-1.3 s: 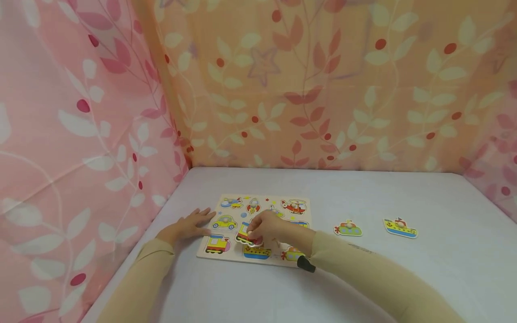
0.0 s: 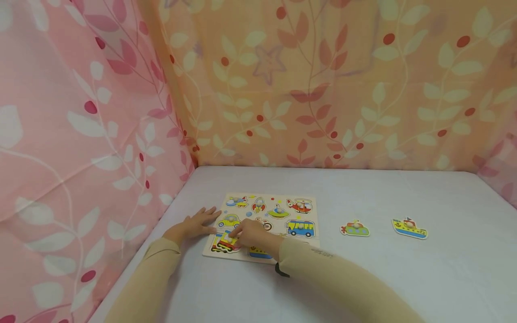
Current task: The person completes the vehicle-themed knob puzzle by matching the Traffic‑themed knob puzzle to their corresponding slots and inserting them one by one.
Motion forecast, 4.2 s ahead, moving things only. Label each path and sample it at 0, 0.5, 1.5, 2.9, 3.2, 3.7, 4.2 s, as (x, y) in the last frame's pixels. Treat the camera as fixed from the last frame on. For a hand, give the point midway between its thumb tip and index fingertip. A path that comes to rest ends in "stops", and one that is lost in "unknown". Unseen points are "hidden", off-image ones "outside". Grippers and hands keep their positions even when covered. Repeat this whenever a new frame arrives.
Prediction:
right hand: (229, 243) (224, 241) (236, 238) (329, 216) (342, 214) (363, 211) (383, 210)

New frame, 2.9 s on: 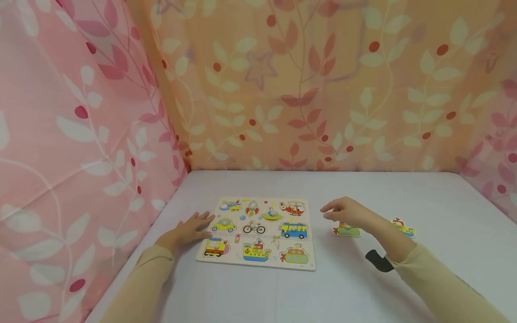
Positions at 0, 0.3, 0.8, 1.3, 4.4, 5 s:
yellow and blue ship puzzle piece: (402, 228) (402, 228) (402, 228) (402, 228) (386, 225) (361, 221)
right hand: (322, 217) (334, 214) (354, 211) (373, 210) (386, 222) (361, 219)

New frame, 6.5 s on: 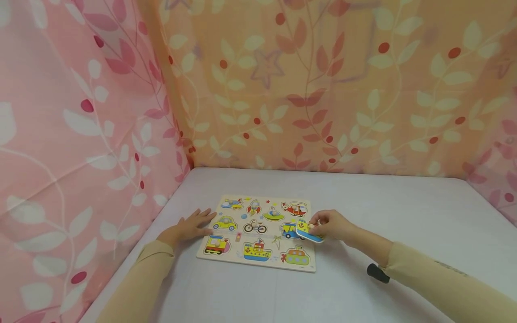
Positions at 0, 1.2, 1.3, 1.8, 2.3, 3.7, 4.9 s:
yellow and blue ship puzzle piece: (309, 231) (280, 241) (278, 242) (268, 246) (258, 252) stops
right hand: (308, 231) (279, 241) (277, 241) (267, 246) (257, 251) (313, 225) (350, 230)

